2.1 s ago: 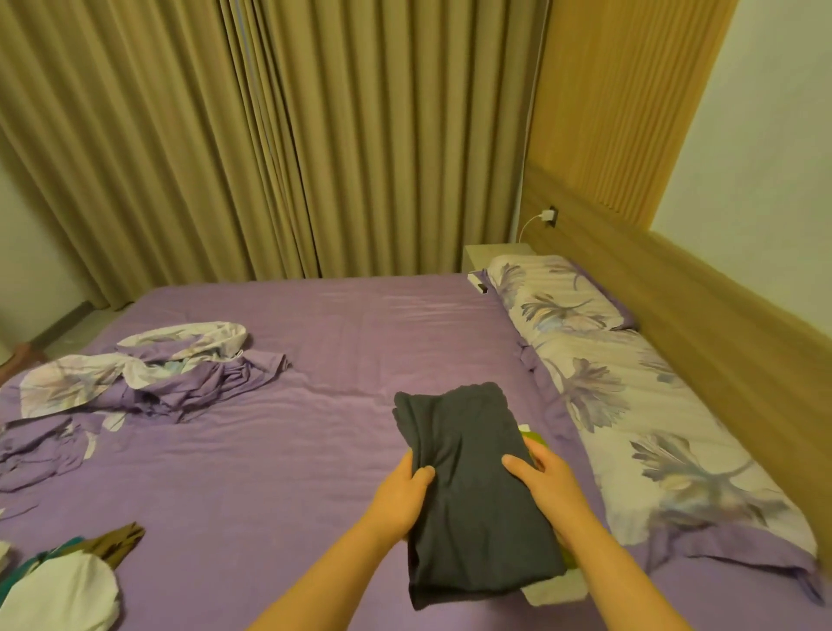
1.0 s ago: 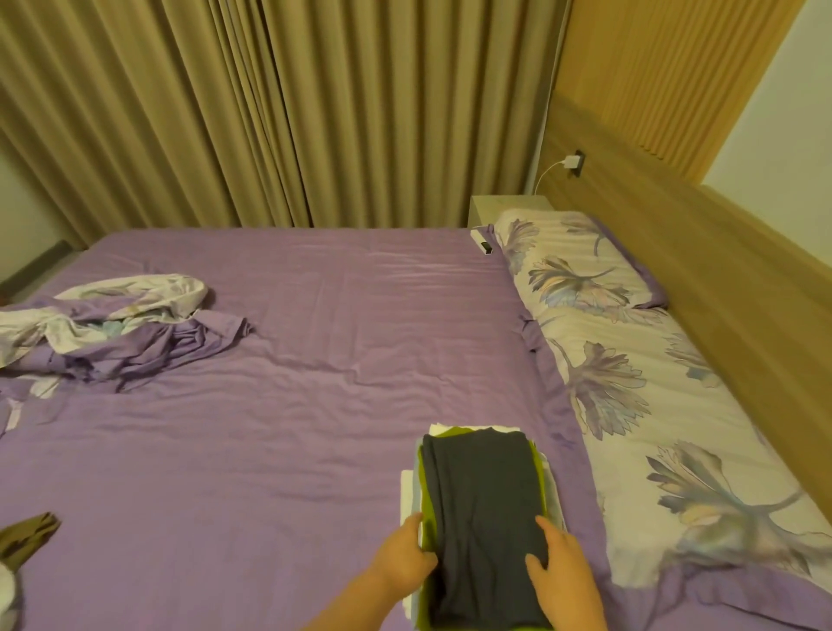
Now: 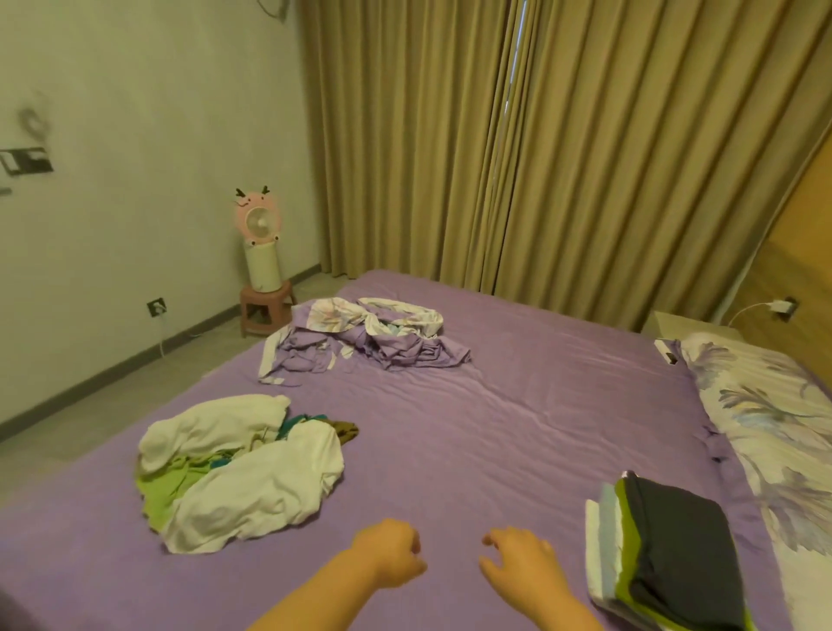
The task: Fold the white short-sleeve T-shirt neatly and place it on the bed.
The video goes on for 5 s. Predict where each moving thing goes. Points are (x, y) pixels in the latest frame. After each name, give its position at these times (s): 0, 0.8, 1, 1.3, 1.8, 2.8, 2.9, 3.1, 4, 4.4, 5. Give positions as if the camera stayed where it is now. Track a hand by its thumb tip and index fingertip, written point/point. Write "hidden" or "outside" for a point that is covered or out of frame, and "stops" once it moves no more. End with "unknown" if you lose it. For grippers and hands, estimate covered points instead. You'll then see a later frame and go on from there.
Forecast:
white short-sleeve T-shirt: (260, 490) (260, 490) (260, 490) (260, 490) (275, 482) (240, 402) (253, 402) (269, 392) (364, 463) (347, 478) (250, 482)
left hand: (423, 559)/(412, 563) (47, 620)/(66, 603) (72, 585)/(89, 575) (102, 526)/(112, 525) (183, 489)/(187, 485) (239, 292)/(230, 298) (238, 270)/(231, 275) (241, 261)/(231, 267) (358, 347)/(361, 362) (245, 396)/(281, 327) (186, 341)/(195, 343)
right hand: (477, 548)/(477, 526) (144, 604)/(174, 574) (147, 577)/(173, 556) (173, 521)/(193, 509) (192, 495)/(208, 495) (241, 398)/(281, 381) (250, 394)/(250, 384) (276, 370)/(265, 365) (308, 440)/(362, 386) (323, 362)/(332, 347) (186, 385)/(215, 356)

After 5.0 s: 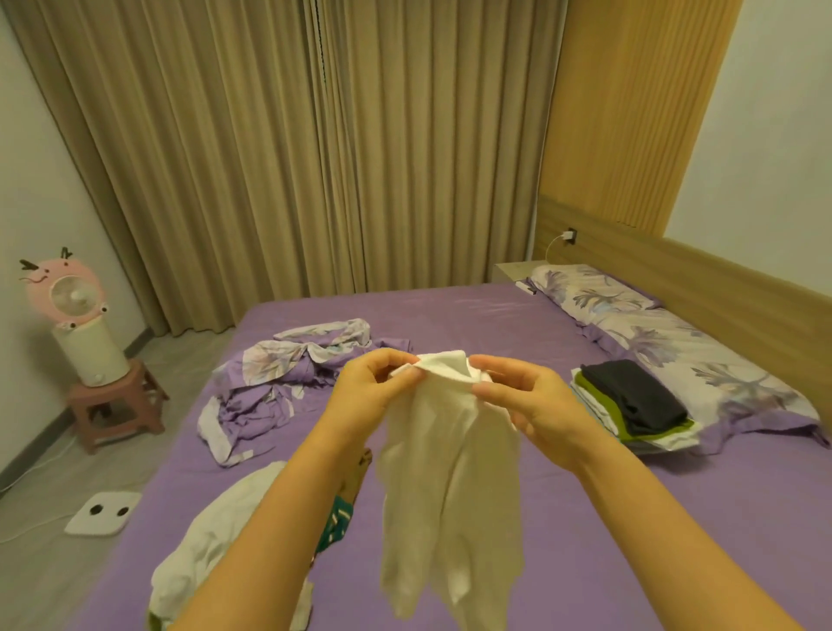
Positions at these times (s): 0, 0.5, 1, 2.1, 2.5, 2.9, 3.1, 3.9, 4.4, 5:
white short-sleeve T-shirt: (451, 488) (517, 501) (521, 454) (541, 410) (575, 428) (554, 425) (571, 411) (611, 453) (604, 443) (552, 435)
left hand: (419, 367)/(423, 367) (502, 445)/(484, 392) (532, 332)/(517, 319) (537, 294)/(530, 314) (567, 331)/(547, 341) (574, 301)/(576, 318) (591, 296)/(606, 300) (606, 354)/(595, 347) (619, 341)/(620, 343) (608, 349)/(604, 351)
right hand: (474, 392)/(466, 363) (498, 370)/(494, 349) (587, 378)/(586, 334) (678, 304)/(669, 298) (678, 287)/(671, 277) (635, 303)/(635, 300) (613, 324)/(605, 301) (650, 334)/(634, 323) (671, 327)/(646, 340) (616, 312)/(600, 322)

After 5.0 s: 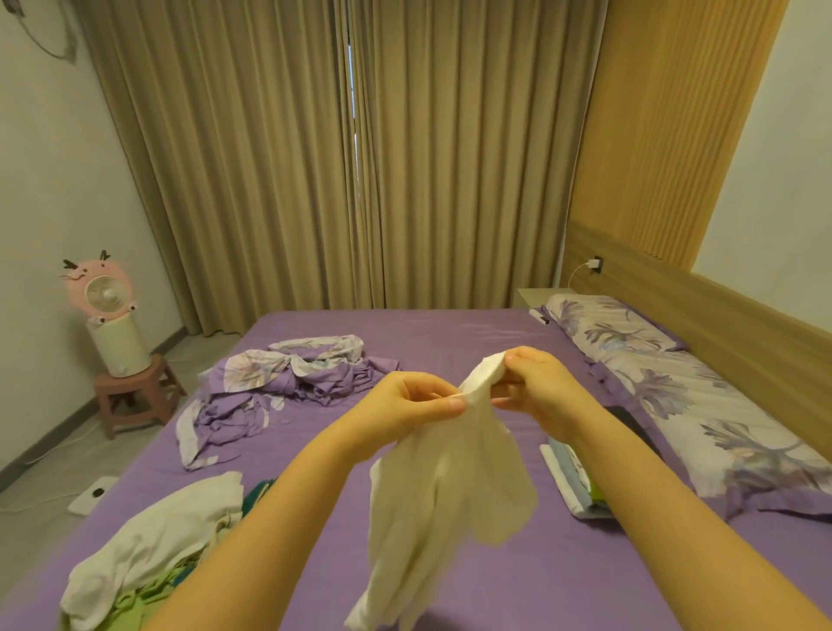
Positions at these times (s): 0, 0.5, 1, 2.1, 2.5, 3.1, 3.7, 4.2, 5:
white short-sleeve T-shirt: (439, 488) (506, 475) (482, 493) (440, 472) (418, 491) (475, 473) (444, 493) (393, 515) (437, 551)
left hand: (462, 401)/(467, 402) (443, 507)/(427, 497) (406, 429)/(390, 431) (359, 357)/(360, 346) (357, 361)/(359, 367) (376, 348)/(372, 346) (368, 351)/(347, 355) (334, 393)/(286, 416) (381, 487)/(370, 497)
right hand: (505, 358)/(481, 367) (507, 315)/(503, 337) (539, 375)/(536, 376) (521, 374)/(508, 342) (516, 406)/(534, 399) (519, 343)/(521, 375) (536, 362)/(568, 376) (558, 409)/(555, 411) (501, 480)/(502, 487)

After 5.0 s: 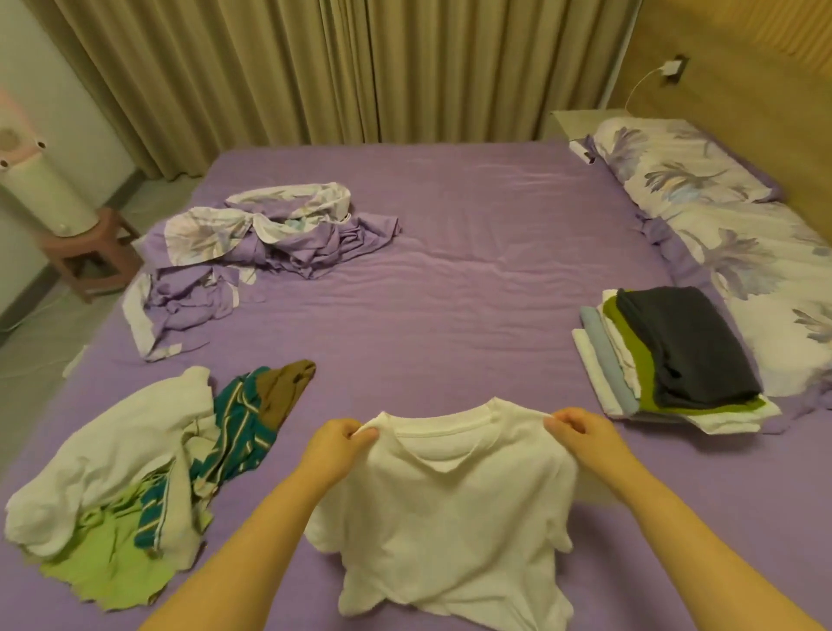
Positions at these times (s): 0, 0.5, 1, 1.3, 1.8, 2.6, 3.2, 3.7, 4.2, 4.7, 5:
white short-sleeve T-shirt: (451, 520) (448, 457) (445, 427) (436, 445) (440, 445) (441, 455) (435, 440) (431, 441) (426, 444) (435, 447) (441, 452)
left hand: (372, 427)/(357, 445) (381, 373)/(380, 384) (415, 365)/(421, 354) (486, 392)/(482, 387) (499, 392)/(487, 371) (480, 425)/(471, 400) (366, 387)/(349, 366) (362, 406)/(357, 395) (336, 396)/(327, 397) (338, 443)/(318, 430) (351, 448)/(348, 449)
right hand: (545, 422)/(545, 430) (511, 381)/(508, 384) (495, 362)/(501, 358) (499, 391)/(506, 371) (550, 388)/(551, 388) (489, 400)/(490, 383) (404, 394)/(413, 379) (369, 400)/(379, 388) (369, 407)/(379, 387) (386, 450)/(393, 427) (383, 482)/(391, 460)

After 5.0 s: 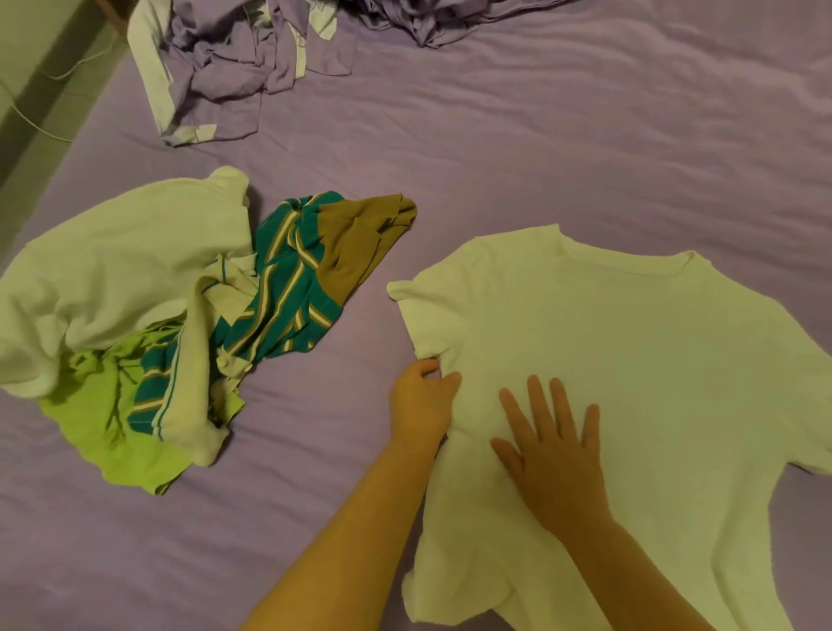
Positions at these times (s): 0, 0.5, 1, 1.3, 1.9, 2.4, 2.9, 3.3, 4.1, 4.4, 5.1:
white short-sleeve T-shirt: (618, 429) (618, 449) (624, 484) (612, 503) (596, 502) (607, 511) (614, 515) (618, 522) (618, 510) (631, 530) (583, 464)
left hand: (457, 371)/(449, 366) (480, 469)/(466, 475) outside/(472, 612) (415, 630)/outside outside outside outside outside outside outside (722, 482)/(723, 431)
right hand: (498, 438)/(511, 399) (520, 531)/(529, 482) (527, 575)/(527, 501) (515, 595)/(528, 521) outside outside outside outside outside outside (737, 526)/(726, 513)

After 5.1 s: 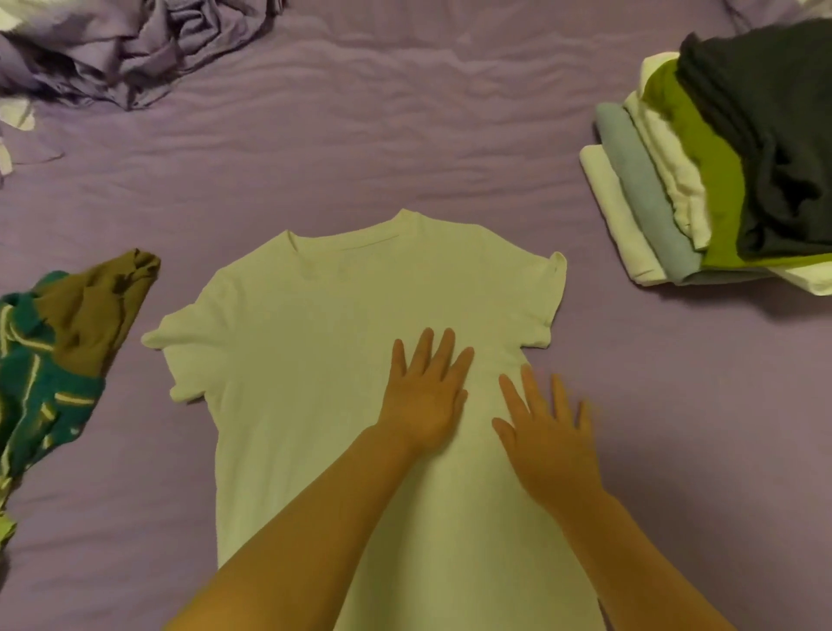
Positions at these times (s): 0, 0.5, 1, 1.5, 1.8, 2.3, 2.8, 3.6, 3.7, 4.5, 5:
white short-sleeve T-shirt: (370, 423) (367, 384) (368, 368) (371, 389) (378, 396) (365, 379) (352, 385) (380, 424) (381, 427) (381, 440) (379, 453)
left hand: (468, 386)/(468, 344) (508, 338)/(487, 270) (488, 297)/(468, 235) (387, 340)/(371, 305) (320, 338)/(308, 321) (206, 338)/(182, 340) (179, 284)/(167, 298) (287, 347)/(251, 308) (298, 375)/(284, 338) outside outside/(363, 599)
right hand: (497, 415)/(509, 409) (535, 290)/(579, 261) (500, 265)/(507, 242) (438, 307)/(463, 280) (349, 334)/(364, 303) (225, 361)/(246, 329) (231, 365)/(272, 333) (316, 420)/(332, 373) (328, 432)/(343, 386) outside (444, 617)/(438, 597)

